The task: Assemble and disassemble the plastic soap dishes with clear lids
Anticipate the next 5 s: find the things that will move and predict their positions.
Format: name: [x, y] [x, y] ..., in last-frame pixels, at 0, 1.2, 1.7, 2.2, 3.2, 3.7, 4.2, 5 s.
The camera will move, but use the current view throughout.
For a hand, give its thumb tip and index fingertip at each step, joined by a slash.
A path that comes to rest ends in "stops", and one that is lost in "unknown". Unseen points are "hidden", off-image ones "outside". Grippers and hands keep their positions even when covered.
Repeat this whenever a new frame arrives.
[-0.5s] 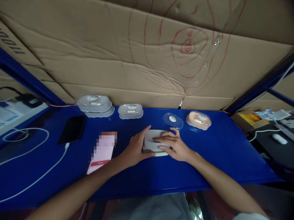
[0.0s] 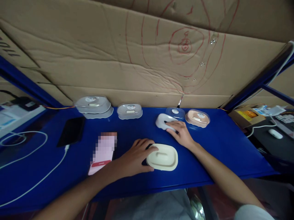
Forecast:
grey soap dish tray: [164, 122] [153, 137] [155, 137] [154, 140] stops
clear lid with sticker: [175, 113] [175, 113] [168, 121] [155, 135] [156, 135] [153, 136] stops
cream soap dish base: [162, 157] [155, 137] [155, 137] [155, 139] [156, 140] hidden hidden hidden
left hand: [152, 170]/[159, 153] [148, 135]/[149, 129] [146, 133]/[146, 128] [144, 130]/[147, 128] [145, 131]/[148, 127] [144, 129]/[148, 126] [144, 128]/[147, 125] [145, 130]/[150, 127]
right hand: [166, 130]/[165, 125] [159, 151]/[152, 145] [167, 128]/[171, 115] [162, 144]/[158, 128] [161, 151]/[157, 129] [159, 154]/[153, 133] [159, 150]/[153, 134] [161, 151]/[153, 137]

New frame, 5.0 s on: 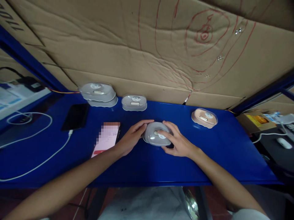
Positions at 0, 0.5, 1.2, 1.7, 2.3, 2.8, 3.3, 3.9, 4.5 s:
grey soap dish tray: [157, 134] [158, 136] [156, 136] [169, 143] [220, 124] [184, 110] stops
clear lid with sticker: [158, 133] [158, 134] [157, 134] [170, 141] [221, 122] [185, 107] stops
grey soap dish tray: [134, 104] [134, 104] [134, 104] [134, 104] [146, 111] [162, 133] [163, 142] [161, 141] [190, 123]
clear lid with sticker: [135, 101] [135, 101] [135, 101] [135, 101] [146, 107] [163, 130] [163, 139] [175, 124] [175, 124]
cream soap dish base: hidden hidden hidden hidden hidden hidden [163, 141] [161, 142] [166, 128]
left hand: [149, 124]/[154, 122] [149, 124]/[156, 122] [148, 123]/[154, 122] [152, 134]/[157, 129] [145, 120]/[150, 111] [157, 142]/[165, 133] [159, 156]/[162, 128] [161, 157]/[160, 125] [153, 128]/[158, 130]
right hand: [163, 147]/[157, 132] [162, 149]/[158, 135] [160, 149]/[157, 131] [174, 156]/[170, 138] [224, 129]/[223, 120] [169, 132]/[165, 118] [168, 154]/[165, 139] [166, 157]/[160, 143] [200, 118]/[191, 122]

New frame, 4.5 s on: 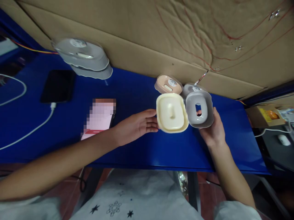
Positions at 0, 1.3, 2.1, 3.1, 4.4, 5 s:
grey soap dish tray: [199, 110] [169, 123] [166, 123] [160, 120] [188, 119] [211, 98]
clear lid with sticker: [185, 110] [185, 110] [185, 110] [186, 108] [190, 117] [212, 95]
cream soap dish base: [172, 113] [164, 150] [169, 139] [162, 120] [188, 119] hidden
left hand: [156, 111]/[161, 115] [152, 160]/[160, 143] [164, 139]/[158, 105] [155, 113]/[159, 111] [161, 122]/[161, 112] [158, 102]/[168, 86]
right hand: [212, 106]/[200, 109] [174, 136]/[173, 128] [172, 139]/[168, 129] [189, 115]/[191, 103] [190, 131]/[194, 113] [211, 104]/[217, 95]

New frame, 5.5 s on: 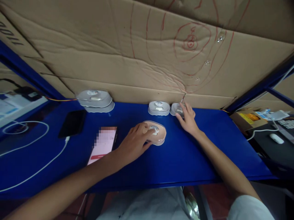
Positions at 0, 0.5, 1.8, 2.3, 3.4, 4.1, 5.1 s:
pink soap dish tray: [155, 133] [153, 137] [154, 134] [174, 122] [155, 138] [152, 132] [197, 123]
clear lid with sticker: [155, 130] [154, 131] [168, 123] hidden [171, 120] [153, 130] [198, 121]
cream soap dish base: hidden [155, 138] [156, 135] [149, 120] [156, 138] [155, 133] hidden
left hand: [149, 140]/[156, 131] [157, 148]/[149, 121] [156, 144]/[147, 121] [138, 119]/[149, 122] [153, 139]/[149, 125] [145, 128]/[145, 121] [156, 131]/[159, 116]
right hand: [175, 116]/[178, 105] [163, 143]/[160, 126] [163, 141]/[158, 136] [185, 117]/[178, 119] [168, 134]/[165, 124] [160, 143]/[158, 127] [200, 129]/[200, 119]

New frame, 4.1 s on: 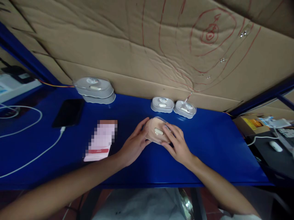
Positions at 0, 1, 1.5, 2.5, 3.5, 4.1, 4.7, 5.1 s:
grey soap dish tray: [162, 106] [162, 106] [161, 120] [157, 132] [157, 130] [160, 131] [166, 147] [164, 147]
clear lid with sticker: [163, 103] [163, 103] [160, 117] [157, 128] [175, 123] stops
cream soap dish base: hidden hidden hidden [157, 132] [157, 130] [137, 130] [143, 124] [145, 124]
pink soap dish tray: [158, 131] [201, 125] [199, 111] stops
clear lid with sticker: [159, 129] [202, 123] [200, 109] stops
left hand: [149, 126]/[149, 118] [159, 129]/[164, 114] [155, 128]/[158, 119] [155, 142]/[152, 120] [156, 132]/[151, 118] [139, 140]/[143, 116] [145, 134]/[143, 113] [143, 136]/[145, 116]
right hand: [163, 142]/[164, 126] [203, 131]/[205, 121] [200, 116]/[201, 106] [164, 137]/[162, 120] [166, 146]/[166, 124] [170, 145]/[166, 131] [180, 130]/[174, 122] [168, 152]/[162, 135]

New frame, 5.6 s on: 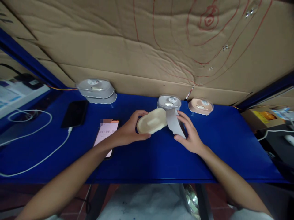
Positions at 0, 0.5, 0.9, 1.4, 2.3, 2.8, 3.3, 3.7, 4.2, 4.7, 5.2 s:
grey soap dish tray: [175, 123] [161, 135] [161, 136] [156, 124] [156, 137] [153, 126] [162, 133] [207, 129] [208, 110] [181, 105] [181, 105]
clear lid with sticker: [175, 119] [175, 119] [175, 119] [176, 119] [162, 135] [154, 123] [163, 130] [208, 126] [210, 107] [181, 102] [181, 102]
cream soap dish base: [152, 122] [163, 135] [163, 137] [156, 124] [154, 125] [153, 126] hidden hidden hidden hidden hidden
grey soap dish tray: [169, 104] [169, 104] [169, 104] [169, 104] [169, 104] [169, 104] [169, 104] [169, 104] [167, 113] [164, 140] [162, 138]
clear lid with sticker: [170, 101] [170, 101] [170, 101] [170, 101] [170, 101] [170, 101] [170, 101] [170, 101] [168, 111] [165, 137] [169, 121]
left hand: [151, 136]/[148, 115] [159, 150]/[158, 115] [160, 148]/[159, 118] [153, 128]/[149, 112] [160, 157]/[159, 123] [155, 134]/[150, 114] [155, 142]/[155, 121] [154, 136]/[156, 120] [163, 122]/[166, 112] [157, 151]/[160, 127] [155, 150]/[159, 124]
right hand: [173, 137]/[174, 116] [161, 153]/[160, 127] [166, 150]/[160, 127] [182, 122]/[177, 109] [161, 159]/[165, 130] [178, 128]/[176, 111] [168, 139]/[164, 122] [208, 135]/[203, 121] [211, 109]/[208, 104] [167, 136]/[164, 120] [171, 135]/[168, 121]

